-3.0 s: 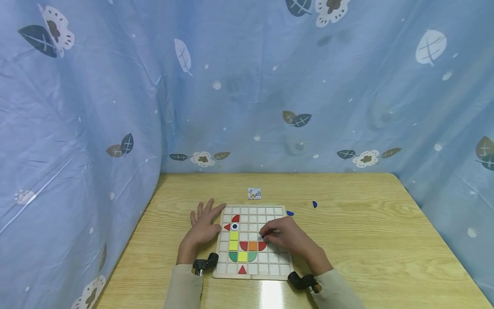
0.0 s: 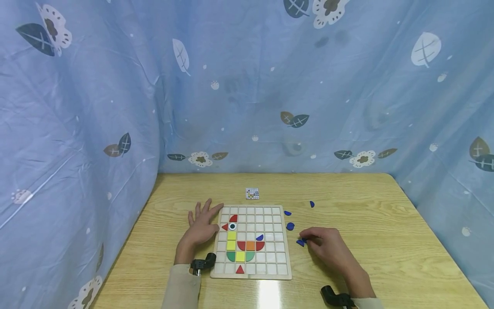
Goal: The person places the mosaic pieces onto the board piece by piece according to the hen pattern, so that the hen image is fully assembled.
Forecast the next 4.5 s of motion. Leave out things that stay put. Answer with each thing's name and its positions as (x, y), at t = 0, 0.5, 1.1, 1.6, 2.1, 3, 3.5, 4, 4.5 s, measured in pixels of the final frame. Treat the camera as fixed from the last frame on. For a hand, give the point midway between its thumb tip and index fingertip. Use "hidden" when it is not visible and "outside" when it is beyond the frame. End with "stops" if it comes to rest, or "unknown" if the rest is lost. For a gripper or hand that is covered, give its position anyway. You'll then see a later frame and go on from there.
blue semicircle mosaic piece: (304, 240) (296, 233) (270, 229) stops
right hand: (305, 241) (296, 235) (269, 231) (266, 231) (269, 229) (305, 243) (293, 244) (301, 246) (300, 249)

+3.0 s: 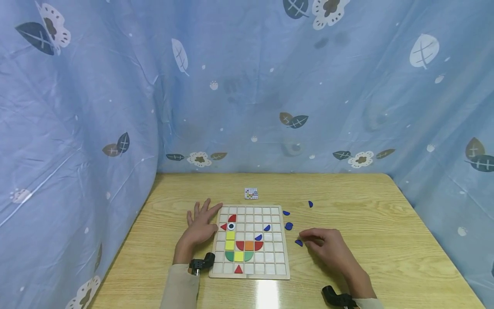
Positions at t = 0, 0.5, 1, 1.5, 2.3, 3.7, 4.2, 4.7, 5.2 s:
blue semicircle mosaic piece: (299, 243) (294, 241) (299, 245) (298, 246) (268, 237) stops
blue semicircle mosaic piece: (289, 228) (289, 228) (289, 228) (289, 228) hidden (289, 231) (300, 243) (301, 241) (285, 239)
right hand: (304, 242) (292, 244) (300, 246) (298, 249) (268, 239) (289, 234) (302, 246) (299, 243) (286, 242)

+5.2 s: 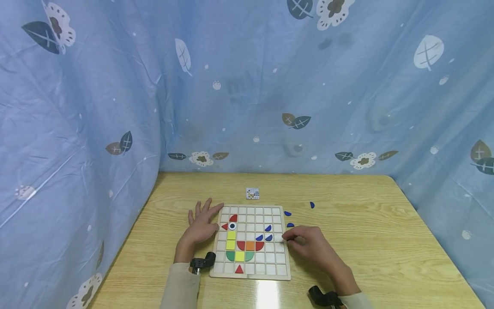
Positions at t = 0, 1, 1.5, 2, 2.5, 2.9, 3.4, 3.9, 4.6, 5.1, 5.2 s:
blue semicircle mosaic piece: (286, 239) (267, 249) stops
blue semicircle mosaic piece: (290, 225) (290, 225) (290, 229) (290, 234) (292, 234) (288, 231) (286, 228) (278, 227) stops
right hand: (287, 243) (266, 253) (282, 237) (290, 238) (295, 238) (288, 234) (287, 230) (280, 228) (281, 226) (313, 205) (313, 203)

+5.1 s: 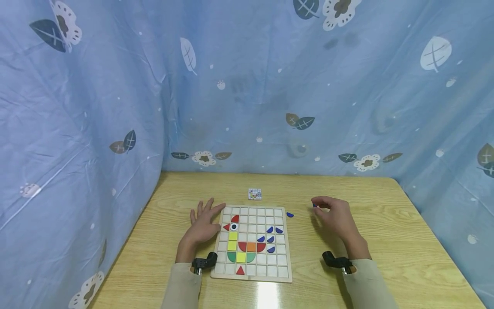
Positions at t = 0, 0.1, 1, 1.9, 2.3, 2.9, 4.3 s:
blue semicircle mosaic piece: (315, 206) (315, 206) (309, 226) (310, 234) (288, 236) (278, 238) (279, 239)
right hand: (315, 206) (316, 204) (311, 227) (311, 236) (289, 237) (278, 239) (294, 214)

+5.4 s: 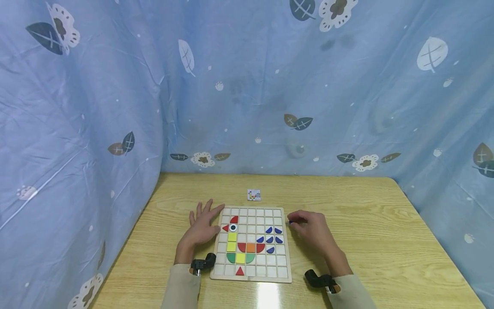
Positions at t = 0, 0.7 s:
blue semicircle mosaic piece: (291, 221) (280, 246)
right hand: (291, 223) (280, 247)

